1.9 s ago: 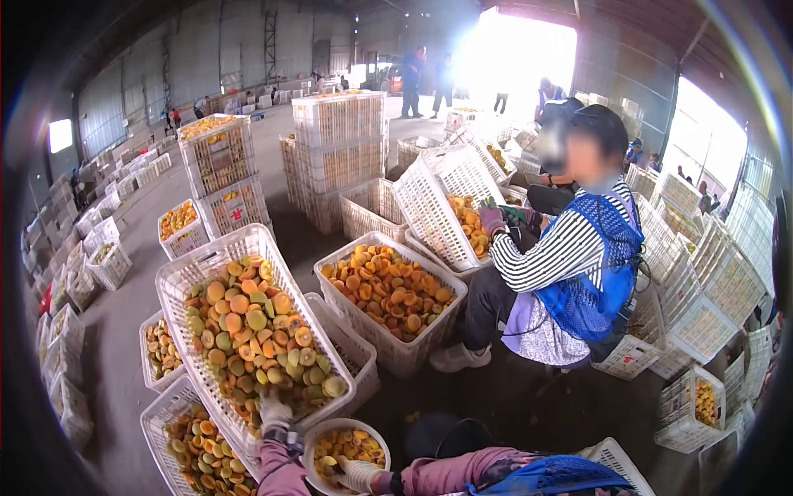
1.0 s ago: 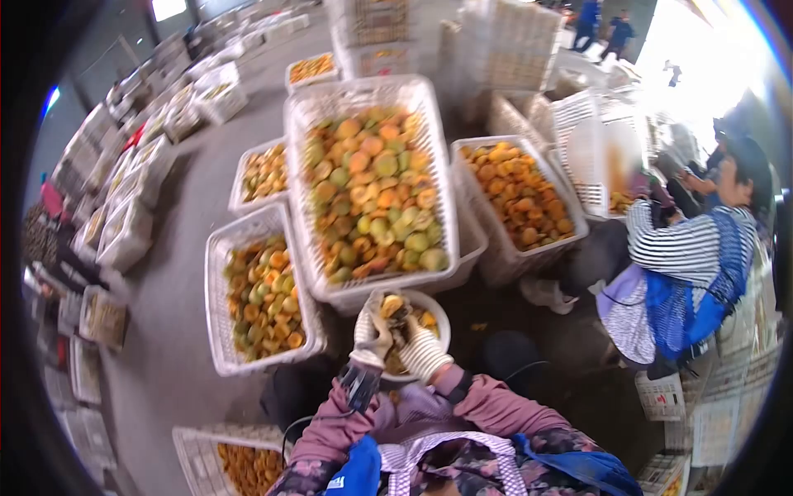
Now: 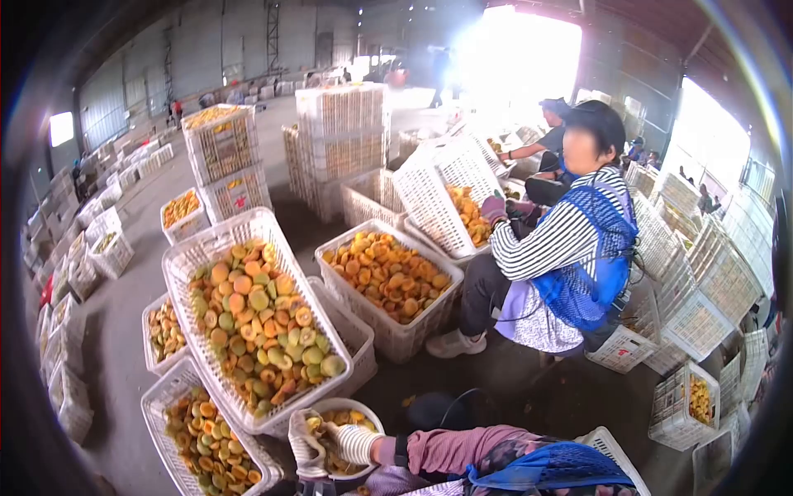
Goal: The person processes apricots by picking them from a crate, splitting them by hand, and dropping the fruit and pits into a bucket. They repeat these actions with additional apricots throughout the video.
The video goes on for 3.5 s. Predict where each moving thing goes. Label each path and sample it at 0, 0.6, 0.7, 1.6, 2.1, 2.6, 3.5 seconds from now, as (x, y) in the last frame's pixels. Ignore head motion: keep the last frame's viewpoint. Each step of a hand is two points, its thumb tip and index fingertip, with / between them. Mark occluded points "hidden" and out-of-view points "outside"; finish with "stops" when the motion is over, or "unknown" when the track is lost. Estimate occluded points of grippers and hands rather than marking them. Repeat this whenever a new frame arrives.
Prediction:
small metal pitting knife: (325, 434) (329, 442) (330, 439) (335, 424) (324, 439) (328, 447) (312, 455)
green apricot half: hidden hidden hidden hidden (307, 426) (309, 433) (279, 434)
left hand: (316, 420)/(317, 418) (251, 388)/(236, 373) (266, 389)/(255, 377) (282, 397)/(273, 383) (292, 425)/(303, 416) (313, 438)/(302, 422) (251, 421)/(261, 418)
right hand: (333, 445)/(328, 438) (326, 447)/(325, 453) (328, 442)/(327, 446) (331, 426)/(331, 423) (318, 440)/(324, 427) (326, 457)/(319, 440) (319, 467)/(315, 468)

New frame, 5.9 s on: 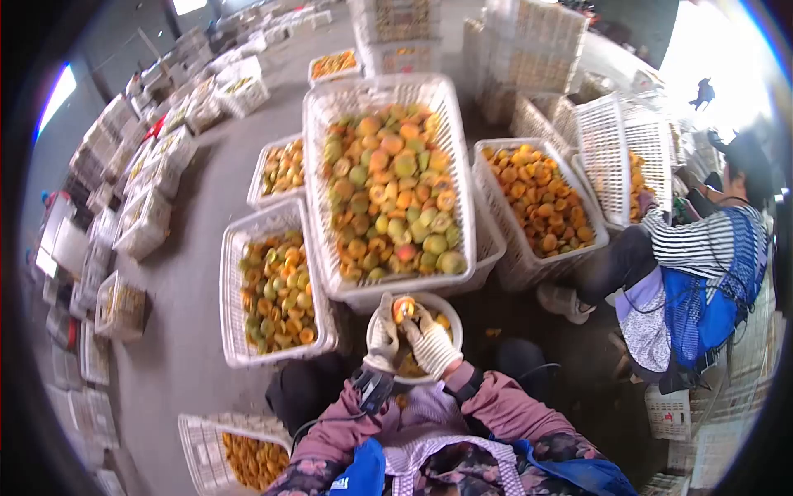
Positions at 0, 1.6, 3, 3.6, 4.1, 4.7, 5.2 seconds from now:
small metal pitting knife: (408, 317) (406, 347) (393, 349) (413, 343) (405, 337) (405, 340) (408, 346)
yellow apricot half: hidden hidden hidden hidden (400, 318) (292, 270) hidden
left hand: (390, 308)/(402, 299) (361, 271)/(352, 264) (387, 312)/(397, 313) (400, 273)/(395, 265) (380, 291)/(392, 305) (288, 273)/(302, 246) (384, 277)/(377, 259)
right hand: (407, 324)/(409, 310) (403, 343)/(406, 360) (391, 357)/(388, 366) (410, 333)/(405, 346) (401, 336)/(411, 319) (409, 333)/(404, 351) (405, 336)/(407, 352)

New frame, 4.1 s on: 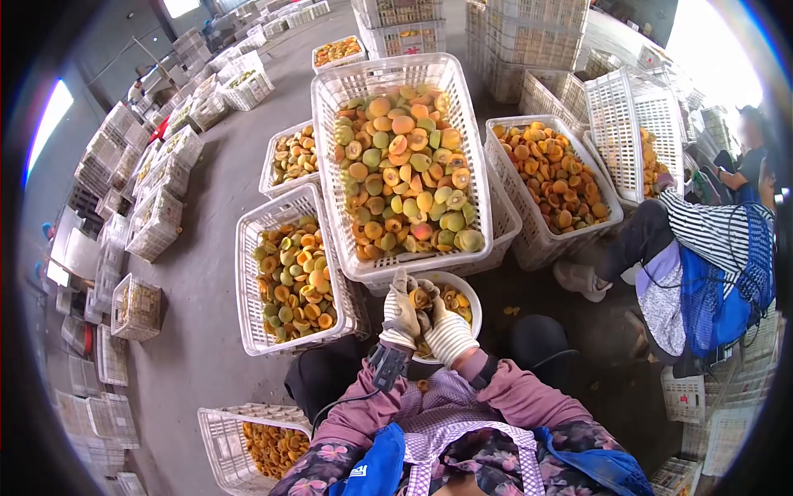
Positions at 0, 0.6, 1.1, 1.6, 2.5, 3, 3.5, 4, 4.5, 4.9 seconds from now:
small metal pitting knife: (425, 316) (426, 319) (428, 325) (438, 329) (428, 318) (426, 324) (434, 295) (433, 322) (429, 327) (419, 322)
yellow apricot half: (420, 298) (308, 254) hidden hidden hidden hidden hidden hidden hidden hidden
yellow-orange apricot half: hidden hidden hidden hidden hidden hidden (423, 279) (425, 305) (424, 308) (370, 274)
left hand: (399, 271)/(412, 284) (305, 258)/(318, 229) (401, 258)/(393, 240) (422, 254)/(415, 239) (412, 280)/(424, 284) (380, 226)/(377, 211) (421, 276)/(421, 264) (408, 280)/(424, 293) (407, 285)/(420, 296) (375, 275)/(365, 264)
right hand: (422, 315)/(431, 298) (429, 312)/(425, 331) (425, 315)/(428, 332) (436, 316)/(434, 327) (426, 324)/(433, 313) (425, 321)/(425, 338) (432, 305)/(435, 297) (425, 328)/(437, 307) (425, 330)/(436, 307) (426, 326)/(426, 342)

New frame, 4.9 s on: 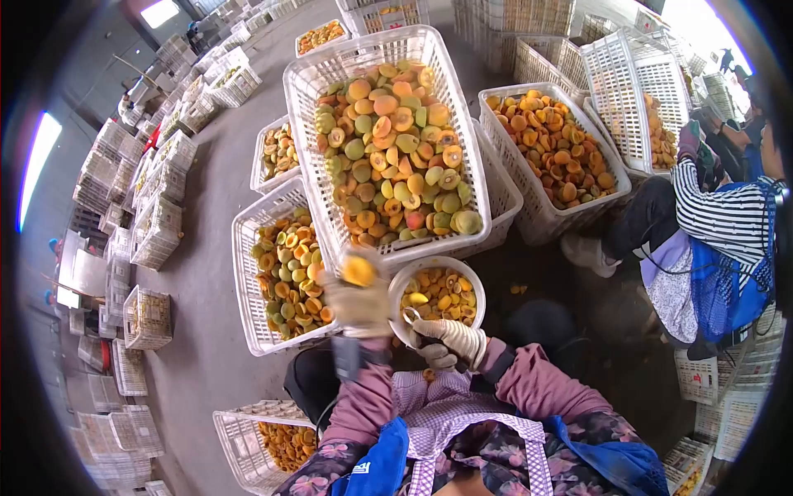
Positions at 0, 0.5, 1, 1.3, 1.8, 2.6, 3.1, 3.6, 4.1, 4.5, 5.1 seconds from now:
small metal pitting knife: (411, 319) (432, 312) (434, 301) (433, 305) (427, 319) (430, 318) (430, 305) (422, 326) (415, 320) (409, 317) (418, 305)
yellow-green apricot half: hidden hidden hidden hidden hidden hidden (421, 288) (413, 307) (411, 300) (406, 299) hidden
left hand: (364, 270)/(351, 260) (418, 215)/(411, 207) (407, 281)/(416, 267) (403, 278)/(423, 279) (424, 285)/(433, 290) (422, 220)/(415, 219) (399, 268)/(421, 271) (388, 282)/(412, 293) (396, 281)/(408, 286) (392, 278)/(408, 286) (418, 217)/(413, 215)
right hand: (419, 322)/(420, 340) (430, 300)/(430, 313) (426, 306)/(438, 295) (423, 311)/(436, 302) (420, 322)/(420, 322) (426, 314)/(428, 332) (422, 310)/(431, 300) (419, 329)/(431, 319) (412, 330)/(424, 318) (407, 328)/(416, 317) (417, 302)/(414, 315)

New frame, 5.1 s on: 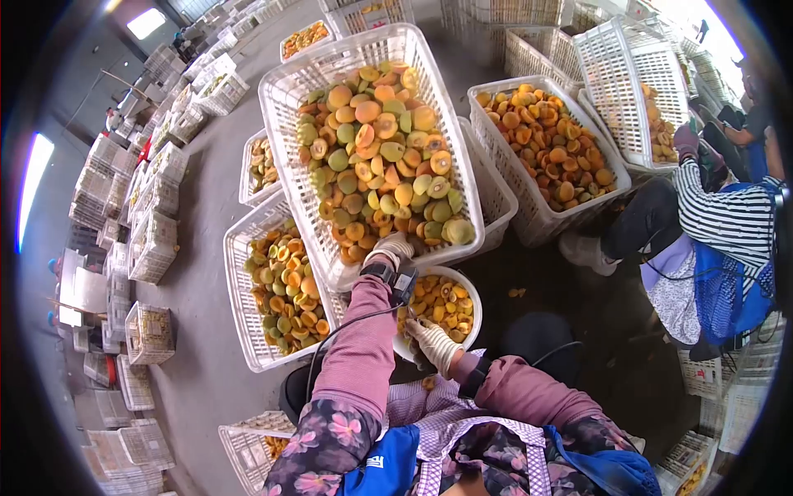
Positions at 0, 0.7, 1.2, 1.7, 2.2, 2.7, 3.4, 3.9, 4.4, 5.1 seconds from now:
small metal pitting knife: (410, 322) (411, 329) (408, 333) (401, 332) (413, 331) (422, 315) (432, 310) (497, 297) (485, 306) (434, 350)
pale green apricot half: hidden hidden hidden hidden hidden (389, 238) (421, 286) hidden hidden (421, 326)
left hand: (407, 230)/(402, 226) (369, 284)/(397, 296) (387, 296)/(403, 303) (391, 294)/(402, 301) (315, 244)/(316, 231) (387, 235)/(388, 232) (382, 288)/(384, 284) (445, 311)/(446, 291) (470, 326)/(463, 322) (414, 331)/(416, 324)
right hand: (409, 320)/(407, 332) (406, 332)/(420, 320) (402, 345)/(414, 333) (396, 342)/(397, 327) (407, 329)/(408, 348) (421, 307)/(418, 308) (431, 316)/(427, 323) (494, 297)/(482, 310) (481, 307)/(471, 313) (432, 355)/(429, 356)

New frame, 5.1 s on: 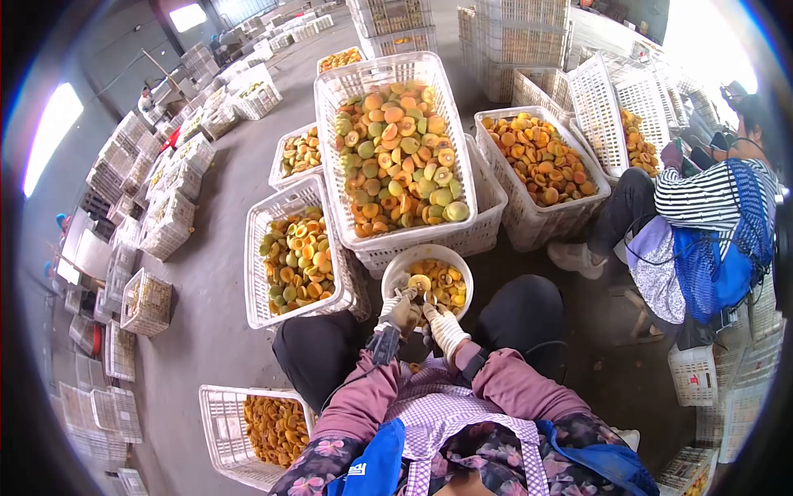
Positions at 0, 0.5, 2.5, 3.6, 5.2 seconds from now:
small metal pitting knife: (429, 300) (416, 314) (416, 304) (463, 249) (419, 188)
pale green apricot half: (419, 285) (405, 304) (302, 238) hidden hidden
left hand: (413, 289)/(414, 284) (387, 287)/(401, 291) (325, 235)/(331, 221) (432, 208)/(430, 188) (386, 210)/(381, 202)
right hand: (427, 303)/(424, 308) (410, 318)/(418, 310) (416, 298)/(412, 317) (454, 246)/(446, 253) (404, 192)/(410, 197)

